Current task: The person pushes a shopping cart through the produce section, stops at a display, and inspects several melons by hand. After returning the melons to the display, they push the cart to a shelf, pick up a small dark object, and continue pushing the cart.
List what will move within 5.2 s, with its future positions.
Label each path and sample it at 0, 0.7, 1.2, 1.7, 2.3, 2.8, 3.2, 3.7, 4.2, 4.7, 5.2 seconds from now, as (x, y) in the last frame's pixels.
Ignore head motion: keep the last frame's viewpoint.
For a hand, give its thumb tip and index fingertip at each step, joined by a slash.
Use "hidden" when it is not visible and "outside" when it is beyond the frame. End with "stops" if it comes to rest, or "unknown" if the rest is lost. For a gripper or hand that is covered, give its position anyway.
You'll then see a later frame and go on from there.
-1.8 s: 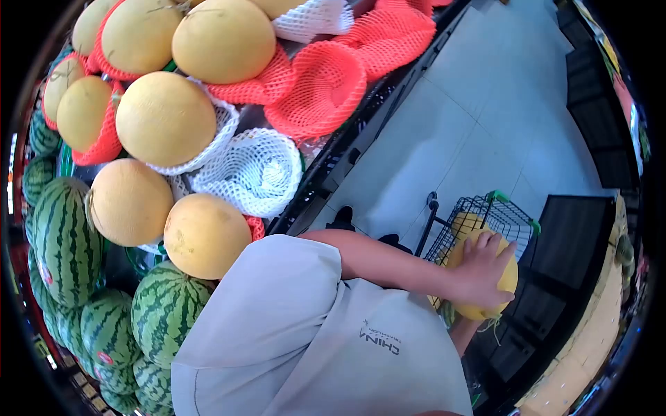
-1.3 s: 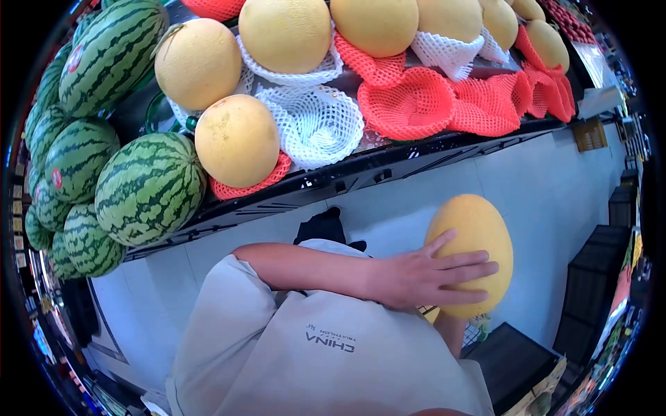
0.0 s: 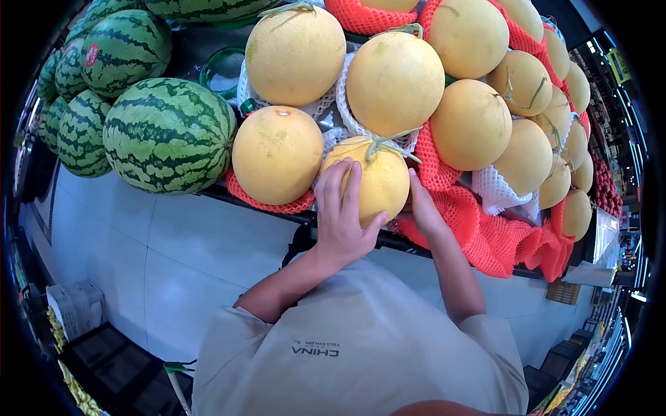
yellow melon with green stem: (366, 181) (364, 184) (371, 186) (370, 189) (381, 192) (372, 193) (373, 191) (370, 188) (380, 197) (376, 198) (375, 191)
left hand: (380, 216)/(352, 163) (353, 245)/(318, 192) (373, 230)/(326, 179) (360, 235)/(323, 187) (349, 229)/(344, 191) (331, 245)/(319, 193) (347, 243)/(320, 185) (331, 246)/(319, 190) (329, 242)/(338, 207) (340, 237)/(325, 180) (336, 231)/(326, 185)
right hand: (413, 170)/(389, 181) (409, 186)/(407, 165) (419, 173)/(400, 163) (417, 183)/(412, 166) (434, 233)/(441, 216) (421, 223)/(426, 206) (428, 189)/(418, 178) (425, 177)/(406, 172) (428, 198)/(421, 188) (430, 214)/(419, 198) (431, 186)/(413, 177)

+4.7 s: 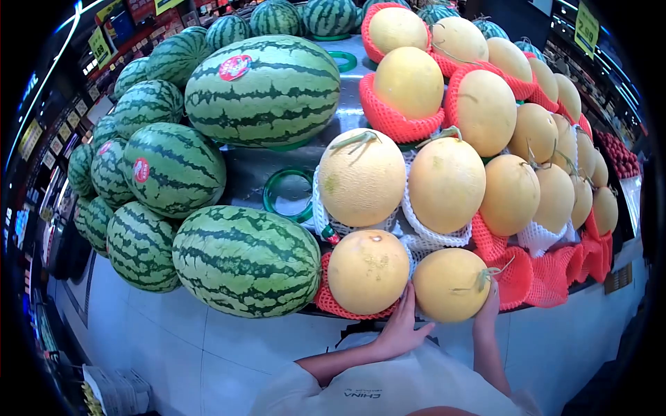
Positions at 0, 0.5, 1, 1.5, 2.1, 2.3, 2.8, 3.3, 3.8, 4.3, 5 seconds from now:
left hand: (430, 325)/(408, 282) (425, 321)/(408, 286) (432, 315)/(415, 280) (436, 320)/(412, 280) (449, 320)/(416, 283) (453, 329)/(417, 292) (428, 337)/(408, 296) (421, 329)/(416, 294) (421, 334)/(416, 293) (421, 330)/(431, 322) (450, 359)/(461, 355)
right hand: (496, 282)/(483, 272) (492, 261)/(475, 257) (499, 268)/(480, 267) (498, 270)/(481, 267) (503, 270)/(500, 256) (501, 258)/(499, 243) (485, 238)/(470, 241) (497, 253)/(479, 253) (486, 251)/(472, 249) (497, 268)/(487, 258) (562, 329)/(546, 307)

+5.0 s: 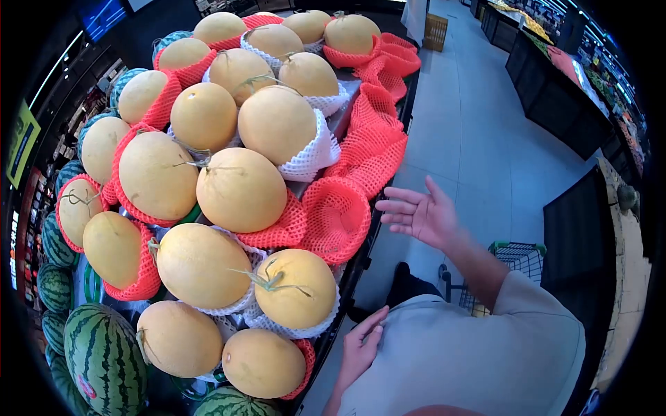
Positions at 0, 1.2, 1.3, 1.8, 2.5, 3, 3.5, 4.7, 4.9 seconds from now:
wire shopping cart with green trim: (508, 268) (508, 268) (508, 268) (508, 268) (553, 359) (561, 370) (566, 385) outside outside
left hand: (380, 328)/(385, 310) (519, 218)/(521, 218) (521, 224)/(523, 226) (522, 243)/(519, 249) (517, 332)/(515, 337) (504, 367)/(505, 367) (485, 402)/(491, 397) outside outside
right hand: (427, 176)/(386, 192) (491, 259)/(488, 262) (499, 266)/(497, 270) (492, 355)/(492, 355) outside outside outside outside outside

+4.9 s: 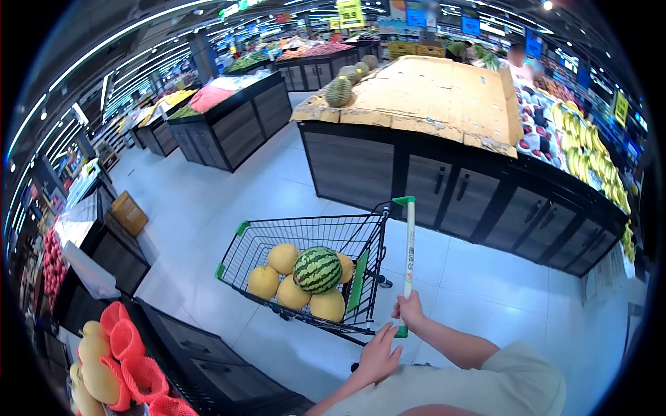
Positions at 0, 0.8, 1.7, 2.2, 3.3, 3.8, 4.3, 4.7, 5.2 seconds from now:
wire shopping cart with green trim: (312, 268) (320, 266) (307, 246) (294, 247) (253, 229) (241, 234) (230, 237) (218, 240) (196, 241)
left hand: (400, 348)/(395, 329) (390, 334)/(375, 328) (369, 312)/(360, 320) (352, 304)/(345, 308) (274, 268)/(270, 272) (281, 248)/(277, 255) (270, 237)/(266, 245) (250, 243)/(245, 250) (211, 252)/(207, 258)
right hand: (398, 296)/(402, 297) (413, 269)/(414, 262) (383, 244)/(390, 244) (367, 237)/(374, 237) (294, 212)/(302, 215) (285, 200)/(292, 202) (269, 196)/(276, 198) (252, 202)/(259, 202) (219, 209)/(225, 209)

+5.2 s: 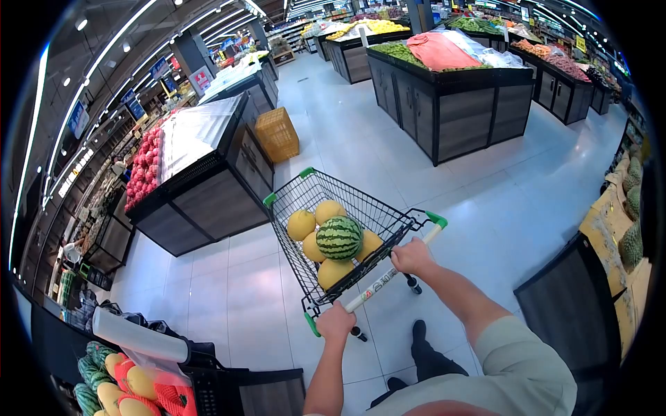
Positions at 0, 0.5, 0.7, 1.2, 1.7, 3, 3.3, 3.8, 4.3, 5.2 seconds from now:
wire shopping cart with green trim: (340, 239) (324, 220) (319, 219) (290, 221) (262, 219) (256, 190) (245, 188) (219, 188) (214, 195) (198, 196)
left hand: (349, 313)/(339, 311) (340, 288)/(330, 291) (345, 280)/(335, 285) (348, 261)/(341, 264) (315, 251)/(308, 254) (270, 234)/(258, 234) (267, 229)/(251, 228) (243, 215)/(234, 218) (240, 232)/(237, 235) (230, 214)/(226, 216)
right hand: (394, 254)/(401, 258) (368, 230)/(375, 233) (366, 221)/(373, 223) (354, 201)/(360, 202) (323, 197)/(328, 198) (263, 190)/(268, 190) (257, 186)/(263, 187) (240, 184)/(245, 184) (234, 181)/(238, 179) (226, 179)/(229, 178)

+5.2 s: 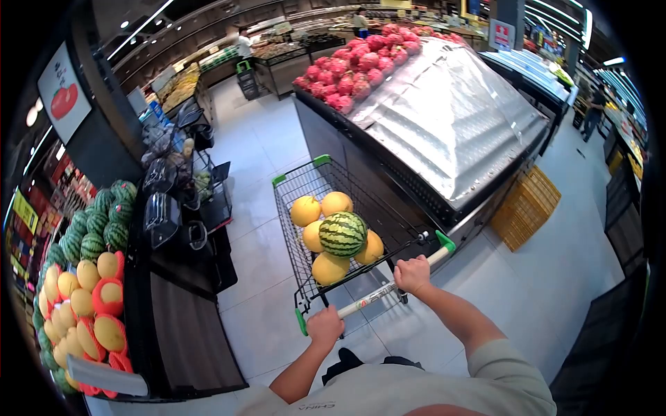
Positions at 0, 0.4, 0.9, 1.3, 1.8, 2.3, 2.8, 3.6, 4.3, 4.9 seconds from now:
wire shopping cart with green trim: (344, 234) (326, 216) (327, 211) (330, 217) (333, 211) (319, 203) (280, 192) (257, 158) (248, 132) (240, 121)
left hand: (337, 317)/(331, 315) (324, 293)/(319, 289) (305, 287)/(302, 284) (310, 292)/(301, 288) (306, 287)/(300, 279) (298, 291)/(291, 287) (276, 256)/(270, 251) (250, 208)/(245, 205) (242, 175)/(238, 173) (234, 152)/(232, 151)
right hand: (396, 267)/(402, 271) (380, 246)/(386, 251) (364, 244)/(370, 249) (364, 240)/(371, 246) (355, 242)/(362, 246) (351, 241)/(361, 244) (322, 211)/(331, 215) (287, 169)/(293, 171) (271, 140)/(276, 141) (261, 126)/(265, 128)

